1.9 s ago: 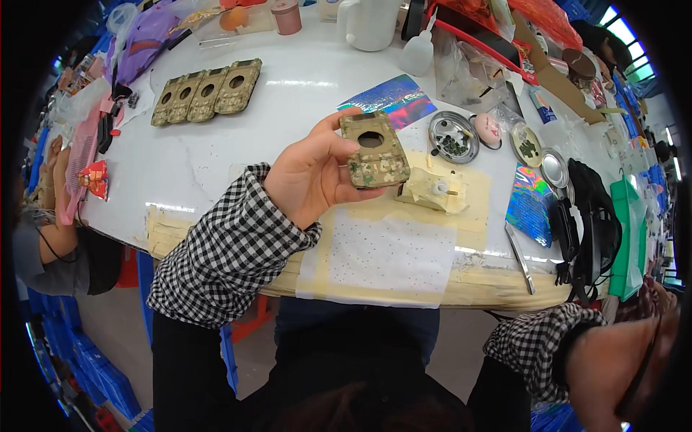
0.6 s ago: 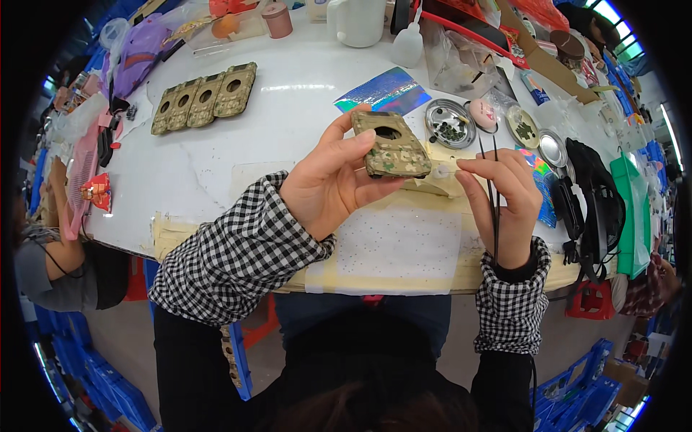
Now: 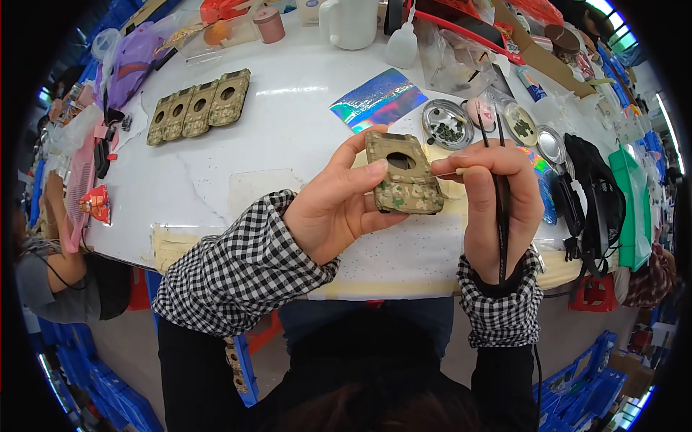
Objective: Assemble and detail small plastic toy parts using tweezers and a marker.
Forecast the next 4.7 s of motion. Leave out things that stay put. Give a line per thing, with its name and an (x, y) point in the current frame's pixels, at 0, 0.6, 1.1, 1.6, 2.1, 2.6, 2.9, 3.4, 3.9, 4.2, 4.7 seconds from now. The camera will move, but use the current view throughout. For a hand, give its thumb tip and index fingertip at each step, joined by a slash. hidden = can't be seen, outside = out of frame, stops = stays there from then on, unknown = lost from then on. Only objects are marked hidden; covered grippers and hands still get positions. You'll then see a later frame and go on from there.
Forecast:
camouflage toy tank hull: (403, 173) (403, 172) (399, 168) (382, 141) (385, 144) (385, 147) (385, 146) (388, 147) (387, 145) (385, 147) (392, 158)
black tweezers: (500, 194) (498, 193) (525, 191) (483, 199) (494, 254) (469, 233) (468, 231) (467, 230) (472, 229) (505, 222) (508, 189)
thin glue applicator with wooden handle: (457, 172) (455, 171) (489, 160) (440, 166) stops
left hand: (374, 159)/(391, 133) (374, 157)/(389, 133) (371, 156)/(387, 130) (346, 125)/(370, 105) (347, 127)/(377, 108) (345, 127)/(376, 109) (345, 127)/(376, 109) (346, 127)/(377, 109) (346, 127)/(377, 108) (346, 130)/(374, 108) (363, 149)/(375, 117)
right hand: (461, 170)/(461, 161) (461, 167)/(458, 160) (494, 154)/(494, 154) (453, 169)/(466, 149) (460, 254)/(460, 228) (443, 231)/(439, 229) (441, 228)/(438, 229) (442, 227)/(438, 228) (451, 224)/(446, 226) (495, 212)/(484, 211) (510, 172)/(482, 174)

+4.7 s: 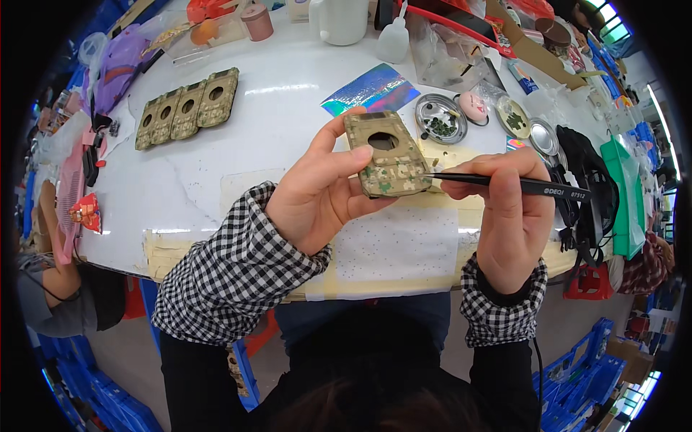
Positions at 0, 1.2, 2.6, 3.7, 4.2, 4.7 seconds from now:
camouflage toy tank hull: (388, 154) (390, 157) (397, 175) (396, 176) (396, 175) (399, 170)
black tweezers: (508, 185) (490, 181) (502, 197) stops
left hand: (359, 147)/(369, 114) (366, 148)/(373, 116) (387, 160)/(387, 123) (383, 161)/(387, 123) (382, 162)/(387, 122) (378, 161)/(387, 128)
right hand: (510, 168)/(480, 170) (468, 169)/(457, 163) (471, 202)/(460, 186) (473, 201)/(458, 187) (474, 201)/(458, 187) (482, 192)/(467, 182)

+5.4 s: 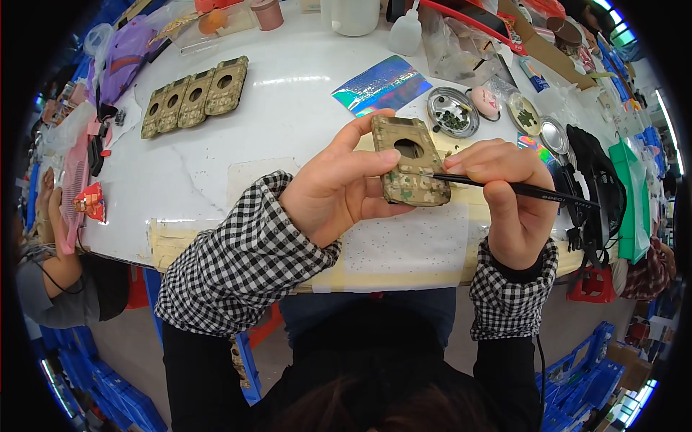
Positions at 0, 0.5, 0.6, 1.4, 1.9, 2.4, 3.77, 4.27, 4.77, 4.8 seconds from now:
camouflage toy tank hull: (411, 161) (411, 160) (410, 161) (408, 161) (407, 164) (400, 168) stops
black tweezers: (511, 188) (511, 188) (510, 188) (508, 189) (507, 190) (504, 190) hidden (492, 204) (498, 197) (498, 197)
left hand: (389, 149)/(399, 119) (389, 149)/(397, 118) (389, 149)/(397, 118) (389, 152)/(395, 119) (388, 158)/(390, 118) (392, 177)/(390, 122) (384, 166)/(387, 118) (383, 167)/(387, 118) (390, 175)/(387, 121) (390, 175)/(387, 121)

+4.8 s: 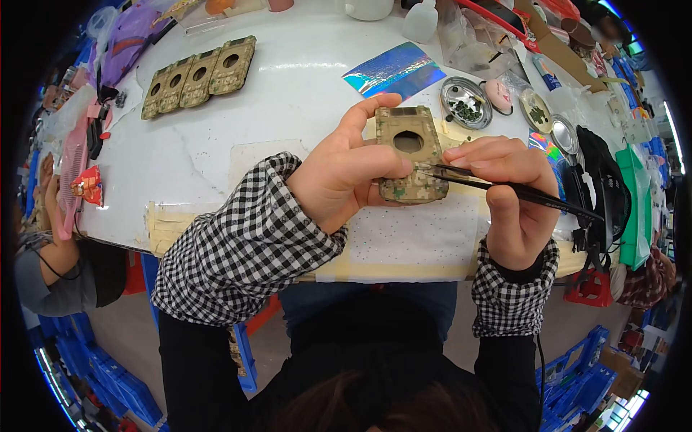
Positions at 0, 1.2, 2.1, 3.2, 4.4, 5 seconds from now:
camouflage toy tank hull: (411, 153) (408, 152) (406, 153) (407, 157) (397, 152) (395, 147)
black tweezers: (517, 191) (537, 200) (528, 184) (516, 182) (527, 251) (509, 263)
thin glue applicator with wooden handle: (466, 143) (466, 143) (488, 146) (476, 164) (466, 141) (466, 141)
left hand: (405, 162)/(400, 107) (398, 154)/(397, 102) (393, 145)/(397, 104) (394, 149)/(401, 105) (385, 140)/(396, 99) (385, 130)/(394, 94)
right hand: (480, 193)/(475, 170) (507, 201)/(497, 168) (492, 152)/(506, 141) (485, 161)/(480, 156) (499, 245)/(507, 218) (482, 263)/(475, 254)

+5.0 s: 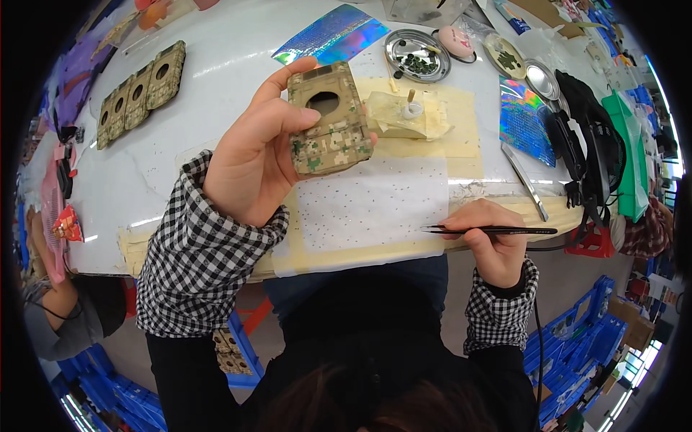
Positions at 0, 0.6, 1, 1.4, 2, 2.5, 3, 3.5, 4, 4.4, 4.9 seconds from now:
black tweezers: (492, 230) (499, 224) (494, 226) (494, 226) (494, 225) (497, 229) (495, 231) (489, 257) (491, 260) (452, 298) (436, 298)
right hand: (459, 233)/(450, 224) (474, 221)/(460, 222) (465, 223)/(455, 222) (464, 223)/(454, 223) (465, 222)/(453, 223) (466, 227)/(456, 224) (463, 228)/(454, 225) (452, 258)/(452, 236) (454, 265)/(459, 236) (426, 283)/(433, 264) (417, 285)/(418, 267)

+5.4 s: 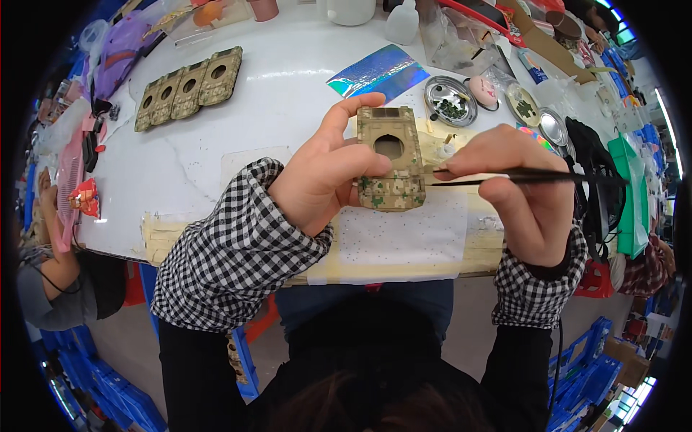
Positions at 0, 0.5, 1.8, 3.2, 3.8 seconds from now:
black tweezers: (524, 176) (511, 159) (503, 178) (500, 167) (501, 166)
left hand: (380, 160)/(381, 106) (389, 166)/(384, 114) (391, 180)/(385, 116) unknown
right hand: (486, 191)/(462, 170) (451, 173)/(444, 166) (438, 199)/(434, 176) (445, 178)/(435, 173) (449, 177)/(436, 175)

